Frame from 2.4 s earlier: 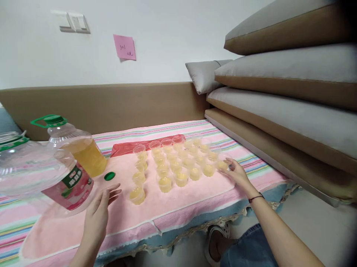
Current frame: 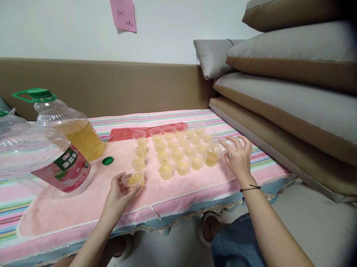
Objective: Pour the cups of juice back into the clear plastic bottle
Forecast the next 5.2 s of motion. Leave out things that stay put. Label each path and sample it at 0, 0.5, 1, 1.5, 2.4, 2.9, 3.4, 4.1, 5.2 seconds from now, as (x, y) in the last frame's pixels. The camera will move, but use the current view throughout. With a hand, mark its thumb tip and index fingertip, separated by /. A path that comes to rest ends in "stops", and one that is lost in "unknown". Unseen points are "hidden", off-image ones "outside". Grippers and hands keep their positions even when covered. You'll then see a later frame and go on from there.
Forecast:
small clear plastic cup: (221, 149) (218, 149) (218, 149) (219, 149) (238, 149) (245, 144) (197, 186) (169, 186) (250, 154)
small clear plastic cup: (135, 180) (135, 181) (135, 181) (135, 181) (135, 182) (134, 179) (127, 183) (121, 184) (200, 137)
left hand: (140, 183)/(126, 174) (140, 183)/(126, 174) (139, 184)/(125, 174) (140, 184)/(126, 174) (140, 182)/(126, 173) (141, 180)/(128, 174) (136, 184)/(122, 175) (131, 186)/(115, 169) (208, 145)/(207, 130)
right hand: (230, 152)/(219, 141) (228, 148)/(215, 142) (228, 148)/(215, 142) (229, 148)/(217, 141) (232, 149)/(240, 147) (236, 148)/(245, 145) (193, 195)/(194, 172) (162, 200)/(167, 174) (246, 153)/(247, 150)

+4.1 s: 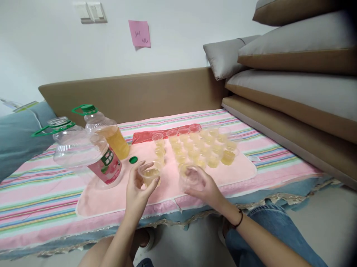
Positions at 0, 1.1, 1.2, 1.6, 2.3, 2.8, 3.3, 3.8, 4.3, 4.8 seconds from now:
small clear plastic cup: (190, 178) (268, 149) stops
small clear plastic cup: (150, 176) (220, 135) (220, 135) (222, 136) (221, 136) (222, 136) (224, 134) (225, 133) (226, 132) (226, 128)
left hand: (159, 176)/(146, 163) (224, 142)/(222, 129) (224, 142)/(223, 129) (223, 144)/(225, 130) (223, 144)/(225, 129) (221, 143)/(227, 129) (221, 141)/(227, 127) (221, 140)/(229, 125) (221, 140)/(229, 125) (228, 136)/(225, 121)
right hand: (185, 189)/(187, 168) (264, 148)/(265, 146) (264, 148)/(265, 146) (264, 148)/(265, 145) (263, 148)/(264, 145) (265, 148)/(265, 144) (264, 148)/(264, 144) (263, 148)/(264, 144) stops

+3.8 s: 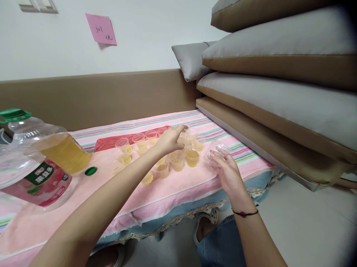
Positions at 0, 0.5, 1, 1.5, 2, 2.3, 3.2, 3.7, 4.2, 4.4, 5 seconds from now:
small clear plastic cup: (216, 154) (216, 155) (216, 156) (216, 156) (215, 156) (216, 157) (216, 157) (215, 156) (191, 165) (187, 165) (179, 176)
small clear plastic cup: (183, 139) (184, 137) (184, 133) (173, 142) (172, 148) (174, 146) (174, 147) (162, 145) (176, 180) (175, 181) (164, 190)
left hand: (180, 145)/(187, 129) (180, 145)/(188, 130) (185, 141)/(183, 126) (171, 150)/(175, 135) (166, 152)/(177, 140) (167, 147)/(182, 141) (174, 140)/(184, 145) (171, 147)/(166, 135) (190, 192)/(180, 171) (187, 193)/(177, 171) (175, 202)/(169, 178)
right hand: (211, 154)/(216, 148) (211, 154)/(215, 150) (210, 154)/(215, 150) (210, 155)/(215, 151) (210, 155)/(214, 150) (209, 155)/(214, 150) (209, 155)/(214, 149) (208, 155)/(212, 149) (187, 175)/(185, 154) (182, 178)/(180, 157) (182, 180)/(183, 155)

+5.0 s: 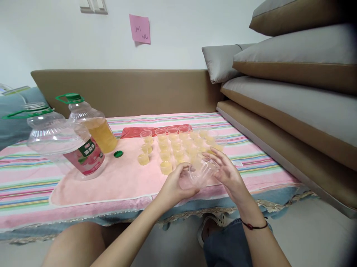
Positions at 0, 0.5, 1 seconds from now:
small clear plastic cup: (207, 168) (197, 174) (201, 179)
right hand: (212, 171)/(211, 149) (202, 185)/(200, 156) (200, 191)/(199, 158)

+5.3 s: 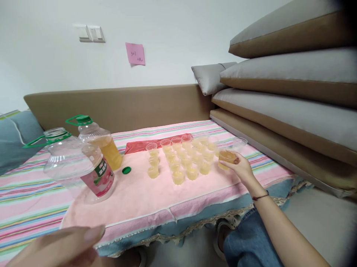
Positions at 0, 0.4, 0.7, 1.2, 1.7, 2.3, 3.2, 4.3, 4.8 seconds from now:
small clear plastic cup: (227, 159) (217, 155) (176, 153) (103, 145) (72, 139) (74, 140) (76, 139) (75, 136) (72, 136)
right hand: (219, 161)/(225, 152) (211, 158)/(212, 144) (169, 156)/(171, 141) (91, 151)/(100, 133) (56, 145)/(68, 128) (59, 147)/(68, 131) (62, 147)/(67, 132) (61, 146)/(67, 132) (59, 146)/(65, 131)

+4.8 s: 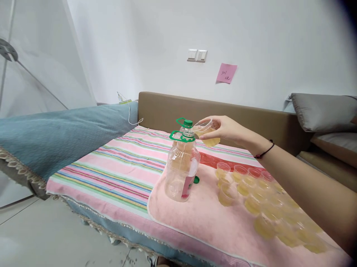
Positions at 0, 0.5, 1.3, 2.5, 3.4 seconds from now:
small clear plastic cup: (207, 132) (208, 131) (208, 128) (206, 126) (193, 124)
right hand: (199, 138)/(198, 125) (200, 137)/(197, 125) (199, 137)/(196, 126) (199, 136)/(194, 126) (198, 131)/(186, 124)

